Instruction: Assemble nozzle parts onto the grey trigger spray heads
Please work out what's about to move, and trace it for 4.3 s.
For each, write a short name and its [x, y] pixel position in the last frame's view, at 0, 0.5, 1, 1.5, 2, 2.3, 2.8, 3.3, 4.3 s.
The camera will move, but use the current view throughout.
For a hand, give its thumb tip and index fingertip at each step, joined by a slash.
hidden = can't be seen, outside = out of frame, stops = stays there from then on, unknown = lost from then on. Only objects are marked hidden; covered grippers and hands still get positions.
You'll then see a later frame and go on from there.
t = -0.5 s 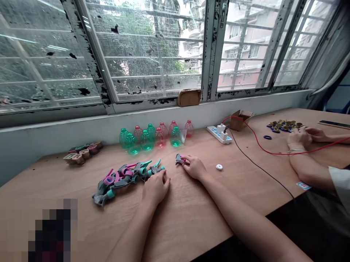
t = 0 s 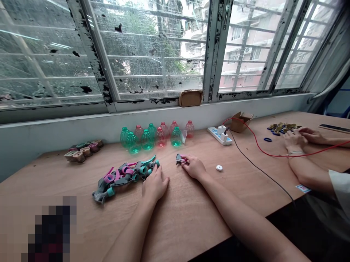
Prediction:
grey spray head with pink trigger and collar: [181, 159] [171, 173] [169, 174] [168, 174] stops
left hand: [167, 177]/[162, 166] [175, 179]/[174, 165] [172, 179]/[175, 169] [172, 179]/[175, 173] [171, 178]/[174, 170] [170, 179]/[174, 172] [171, 181]/[176, 178] [170, 180]/[175, 175] [169, 181]/[174, 175]
right hand: [183, 164]/[181, 157] [176, 175]/[175, 168] [176, 172]/[176, 172] [178, 171]/[178, 176] [179, 172]/[180, 175] [178, 172]/[179, 173] [178, 178]/[181, 180] [176, 178]/[178, 180] [176, 176]/[181, 178]

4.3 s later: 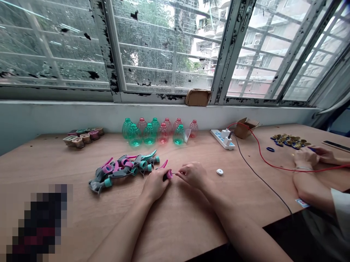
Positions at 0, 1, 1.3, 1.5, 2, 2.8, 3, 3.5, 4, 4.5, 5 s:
grey spray head with pink trigger and collar: [167, 173] [167, 172] [167, 171] [166, 170] [168, 172] [168, 172] [169, 172] [169, 172] [169, 172] [169, 172] [156, 165]
metal tweezers: [179, 173] [179, 172] [179, 171] [178, 171] [179, 171] [227, 163] [229, 166] [223, 164] [214, 166] [186, 160] [181, 158]
small white gasket: hidden [169, 173] [170, 172] [169, 170] [171, 171] [220, 162] [221, 168] [220, 170] stops
left hand: [168, 178]/[173, 173] [171, 177]/[173, 171] [172, 176]/[173, 169] [173, 175]/[174, 169] [173, 178]/[175, 169] [173, 179]/[176, 170] [172, 178]/[175, 170] [172, 178]/[176, 171] [173, 178]/[176, 171] [169, 178]/[175, 172] [166, 173]/[166, 163]
right hand: [176, 174]/[180, 176] [176, 174]/[177, 176] [175, 172]/[176, 174] [175, 171]/[176, 174] [175, 173]/[173, 174] [224, 163]/[228, 166] [226, 167]/[231, 169] [218, 166]/[224, 166] [217, 172]/[220, 171] [189, 162]/[186, 155] [183, 168]/[183, 163]

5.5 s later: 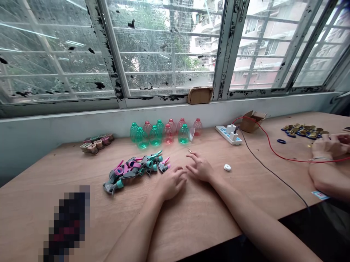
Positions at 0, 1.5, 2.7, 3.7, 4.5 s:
left hand: [185, 179]/[188, 173] [186, 187]/[187, 179] [186, 186]/[187, 179] [187, 186]/[188, 178] [185, 183]/[189, 179]
right hand: [188, 167]/[186, 156] [189, 171]/[185, 160] [188, 171]/[185, 162] [193, 171]/[187, 170] [191, 171]/[186, 169]

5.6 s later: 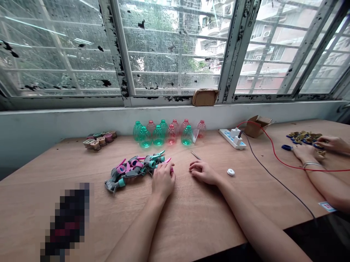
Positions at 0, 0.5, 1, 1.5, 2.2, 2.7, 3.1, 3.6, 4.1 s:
grey spray head with pink trigger and collar: [167, 165] [176, 172] [177, 170] [178, 173] stops
left hand: [172, 173]/[175, 166] [179, 179]/[184, 170] [180, 174]/[181, 166] [180, 178]/[184, 172] stops
right hand: [193, 173]/[189, 172] [193, 173]/[189, 172] [193, 174]/[189, 172] [193, 174]/[189, 171] [224, 167]/[227, 163] [230, 173]/[227, 167] unknown

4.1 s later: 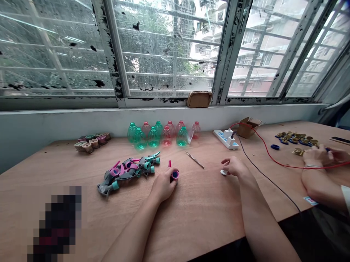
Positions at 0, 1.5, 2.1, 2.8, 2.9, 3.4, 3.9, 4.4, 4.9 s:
small white gasket: [223, 172] [219, 168] [182, 167] [179, 173] [179, 173] [177, 172] [180, 172] [177, 175] [177, 175]
left hand: [176, 180]/[180, 173] [176, 180]/[180, 172] [175, 179]/[180, 170] [179, 174]/[180, 169] [178, 173]/[179, 170] [177, 174]/[176, 176] [176, 178]/[180, 173] stops
right hand: [223, 171]/[221, 165] [214, 164]/[214, 160] [181, 165]/[177, 165] [178, 172]/[173, 169] [178, 173]/[172, 169] [177, 174]/[174, 172] [179, 174]/[178, 172] stops

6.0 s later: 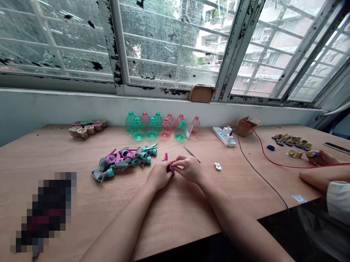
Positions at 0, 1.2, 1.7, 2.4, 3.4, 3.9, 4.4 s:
grey spray head with teal trigger and collar: [150, 151] [150, 151] [150, 151] [150, 151] [150, 151] [155, 151] [165, 154]
grey spray head with pink trigger and collar: [170, 167] [170, 167] [171, 164] [182, 154] [177, 152] stops
small white gasket: hidden hidden hidden hidden hidden [216, 164] [182, 155]
left hand: [173, 171]/[180, 164] [172, 171]/[178, 166] [173, 170]/[178, 160] [167, 164]/[170, 157] [155, 157]/[158, 154] [156, 158]/[158, 153] [167, 160]/[167, 152]
right hand: [172, 167]/[170, 168] [173, 165]/[171, 168] [173, 169]/[172, 163] [182, 159]/[183, 148] [215, 166]/[215, 164] [213, 160]/[213, 161] [180, 157]/[179, 157]

